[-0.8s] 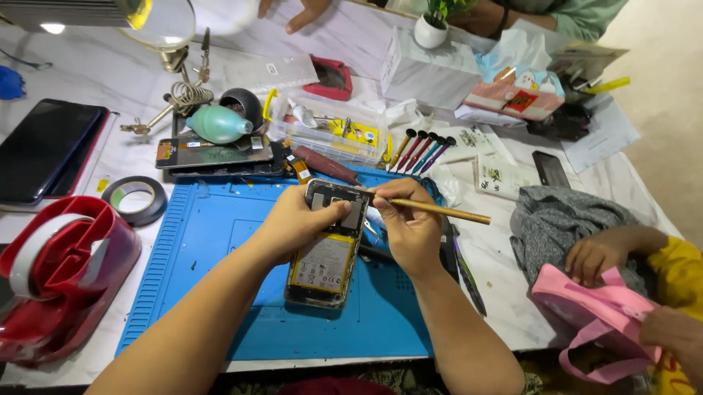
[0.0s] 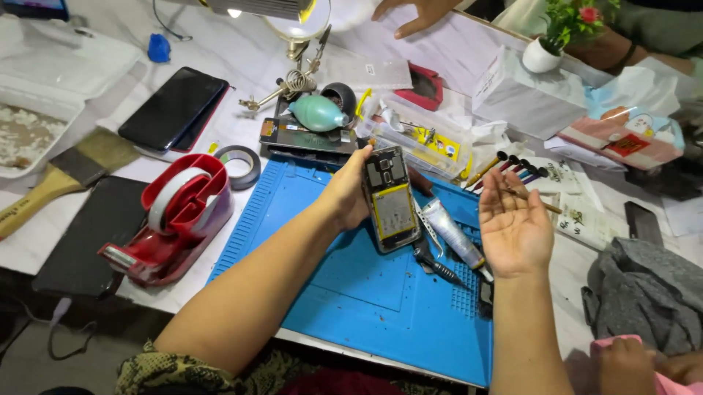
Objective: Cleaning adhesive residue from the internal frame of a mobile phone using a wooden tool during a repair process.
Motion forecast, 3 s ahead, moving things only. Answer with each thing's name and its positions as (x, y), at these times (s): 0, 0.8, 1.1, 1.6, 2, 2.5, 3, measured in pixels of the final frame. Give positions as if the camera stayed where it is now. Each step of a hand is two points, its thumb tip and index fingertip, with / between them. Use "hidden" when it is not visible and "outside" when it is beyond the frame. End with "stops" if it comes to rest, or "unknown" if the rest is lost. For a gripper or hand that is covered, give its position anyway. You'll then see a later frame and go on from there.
opened phone with yellow-edged battery: (391, 200) (372, 240) stops
thin wooden stick tool: (529, 199) (520, 198) (516, 198) (516, 200) (483, 210) (491, 219) (444, 213)
left hand: (388, 144)/(414, 159) (367, 140)/(341, 101) (304, 114)/(236, 91) (340, 124)/(281, 81) (432, 230)/(447, 216) (429, 228)/(442, 217) (384, 225)/(386, 203)
right hand: (534, 189)/(511, 177) (511, 191)/(490, 190) (515, 192)/(493, 191) (518, 196)/(497, 204) (494, 196)/(476, 210) (510, 200)/(491, 218) (418, 225)/(415, 239)

